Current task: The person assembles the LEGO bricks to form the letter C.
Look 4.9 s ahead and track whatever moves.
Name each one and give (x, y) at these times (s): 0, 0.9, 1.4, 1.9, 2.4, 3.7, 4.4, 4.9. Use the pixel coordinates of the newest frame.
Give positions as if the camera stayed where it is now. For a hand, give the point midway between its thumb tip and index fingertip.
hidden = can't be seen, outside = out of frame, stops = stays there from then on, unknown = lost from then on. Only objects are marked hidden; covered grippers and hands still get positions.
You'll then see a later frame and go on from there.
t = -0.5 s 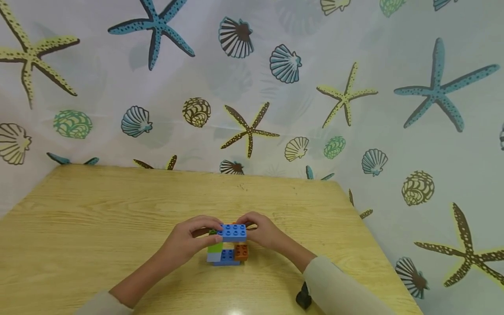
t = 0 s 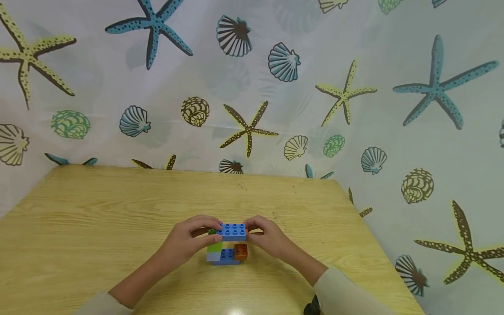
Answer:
small bright orange LEGO brick: (247, 229) (250, 239) stops
right hand: (231, 224) (239, 233) (235, 234) (233, 233) stops

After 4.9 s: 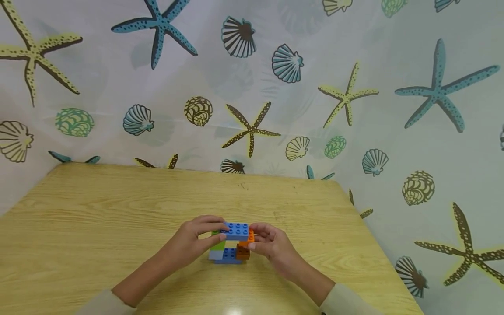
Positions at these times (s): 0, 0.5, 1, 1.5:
left hand: (218, 225) (213, 222) (208, 230) (209, 220)

